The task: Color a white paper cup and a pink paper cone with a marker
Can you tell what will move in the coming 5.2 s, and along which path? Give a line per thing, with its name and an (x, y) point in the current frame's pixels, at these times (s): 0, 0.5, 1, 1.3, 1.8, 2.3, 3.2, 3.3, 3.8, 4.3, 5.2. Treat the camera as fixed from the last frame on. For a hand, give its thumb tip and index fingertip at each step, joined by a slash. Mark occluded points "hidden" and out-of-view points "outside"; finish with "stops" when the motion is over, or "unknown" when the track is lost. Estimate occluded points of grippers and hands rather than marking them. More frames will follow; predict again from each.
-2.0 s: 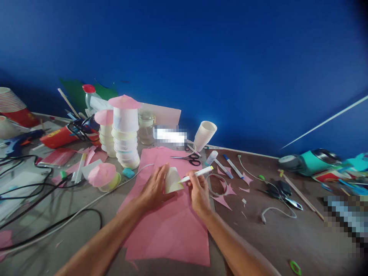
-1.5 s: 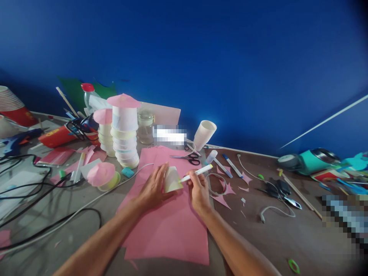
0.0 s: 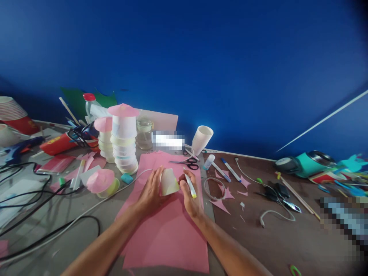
white marker with yellow end: (190, 186) (186, 187) (185, 188) (189, 192) (193, 192) stops
right hand: (183, 180)/(183, 171) (177, 184)/(180, 171) (178, 187)/(179, 172) (181, 192)/(177, 179) (188, 185)/(181, 186) stops

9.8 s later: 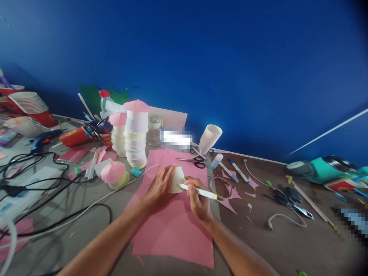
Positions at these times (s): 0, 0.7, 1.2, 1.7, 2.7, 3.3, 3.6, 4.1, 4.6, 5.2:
white marker with yellow end: (198, 191) (202, 187) (202, 188) (202, 188) (192, 183) (202, 188) stops
right hand: (190, 183)/(184, 187) (197, 179)/(189, 186) (196, 179)/(189, 186) (198, 181)/(190, 179) (180, 183)/(185, 169) (201, 181)/(187, 180) (194, 181)/(189, 182) (192, 181)/(187, 184) stops

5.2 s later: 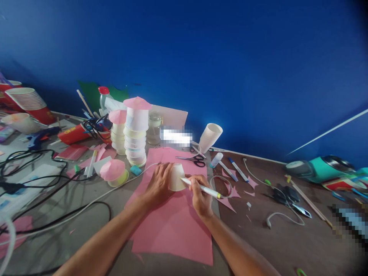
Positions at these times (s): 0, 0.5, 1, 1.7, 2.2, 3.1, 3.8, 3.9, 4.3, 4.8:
white marker with yellow end: (201, 187) (199, 188) (196, 190) (201, 189) (196, 193) (195, 194) (199, 191) (197, 192) (195, 192) (201, 188)
right hand: (194, 178)/(189, 184) (192, 180)/(187, 183) (188, 182)/(184, 185) (194, 179)/(189, 186) (187, 185)/(183, 189) (186, 186)/(182, 190) (191, 182)/(186, 186) (189, 183)/(184, 188) (186, 183)/(182, 188) (195, 178)/(190, 185)

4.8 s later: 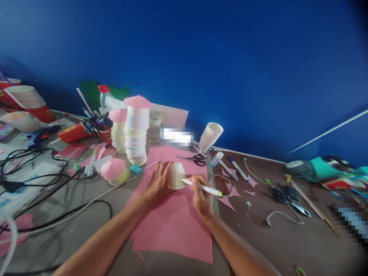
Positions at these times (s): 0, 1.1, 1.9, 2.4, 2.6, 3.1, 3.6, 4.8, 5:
white marker with yellow end: (201, 187) (203, 188) (191, 183) (195, 179) (206, 181) (197, 190) stops
right hand: (195, 177)/(190, 184) (196, 180)/(191, 176) (179, 182)/(184, 169) (184, 178)/(188, 167) (197, 174)/(195, 170) (187, 183)/(185, 182) stops

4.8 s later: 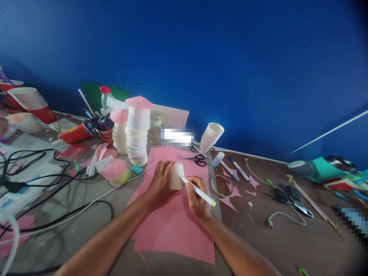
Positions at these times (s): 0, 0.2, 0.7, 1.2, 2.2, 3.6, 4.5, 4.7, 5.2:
right hand: (189, 182)/(186, 182) (189, 182)/(186, 181) (190, 183)/(187, 185) (190, 180)/(188, 181) (187, 182)/(185, 181) (188, 184)/(185, 185) (183, 186)/(181, 186) (186, 186)/(183, 186) (183, 186)/(180, 187)

